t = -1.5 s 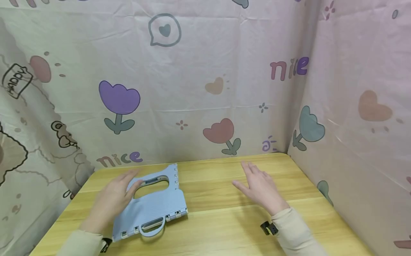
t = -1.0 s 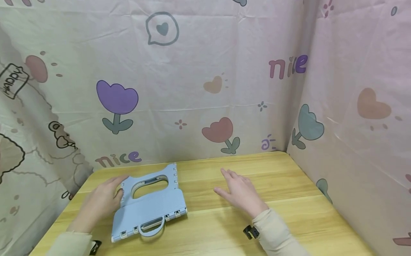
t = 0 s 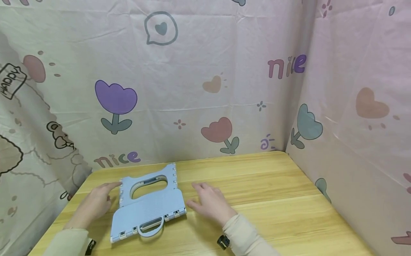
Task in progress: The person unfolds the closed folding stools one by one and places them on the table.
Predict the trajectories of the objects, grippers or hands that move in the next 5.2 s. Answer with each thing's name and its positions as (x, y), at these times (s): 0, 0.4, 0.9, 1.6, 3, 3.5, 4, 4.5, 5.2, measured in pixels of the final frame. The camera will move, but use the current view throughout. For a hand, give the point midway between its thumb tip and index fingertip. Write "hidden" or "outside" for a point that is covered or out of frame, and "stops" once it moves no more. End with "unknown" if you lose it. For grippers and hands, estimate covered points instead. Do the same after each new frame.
light blue folding stool: (148, 203) (148, 203) (148, 203) (148, 202) (171, 209) (181, 209) (188, 209) (197, 210) (205, 212)
left hand: (108, 192) (110, 195) (114, 198) (116, 199) (138, 210) (147, 213) (155, 216) (162, 220) (170, 230)
right hand: (184, 195) (174, 201) (171, 205) (170, 205) (197, 201) (207, 199) (213, 200) (219, 197) (225, 194)

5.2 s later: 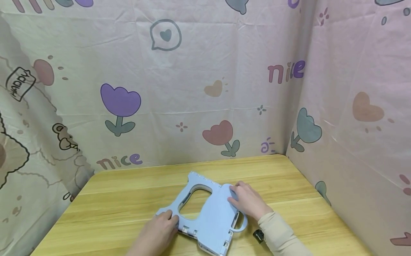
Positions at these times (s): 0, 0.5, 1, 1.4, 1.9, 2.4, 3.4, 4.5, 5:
light blue folding stool: (206, 212) (210, 213) (216, 214) (218, 216) (219, 215) (219, 216) (219, 216) (225, 208) (228, 203)
left hand: (172, 230) (174, 236) (182, 242) (191, 250) (191, 247) (196, 244) (201, 249) (210, 242) (217, 241)
right hand: (226, 196) (229, 194) (230, 193) (230, 191) (232, 193) (247, 208) (254, 223) (256, 199) (255, 185)

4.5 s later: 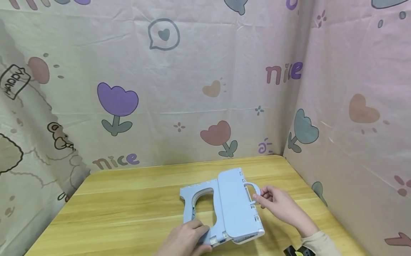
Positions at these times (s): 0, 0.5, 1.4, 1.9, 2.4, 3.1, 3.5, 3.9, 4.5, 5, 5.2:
light blue folding stool: (222, 208) (226, 204) (226, 199) (224, 196) (221, 195) stops
left hand: (208, 243) (215, 242) (219, 236) (221, 230) (224, 227) (221, 229) (221, 231) (223, 231) (218, 230) (207, 228) (205, 228)
right hand: (253, 200) (253, 186) (242, 172) (231, 167) (219, 165) (226, 175) (227, 205) (221, 223) (222, 224) (228, 220) (229, 221)

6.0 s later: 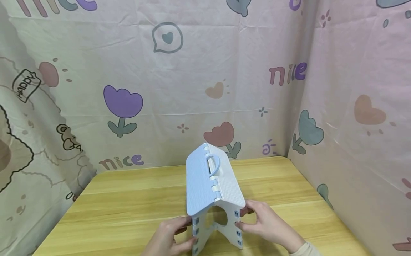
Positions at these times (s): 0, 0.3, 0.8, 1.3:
left hand: (194, 233) (193, 232) (176, 193) unknown
right hand: (231, 220) (230, 220) (238, 193) unknown

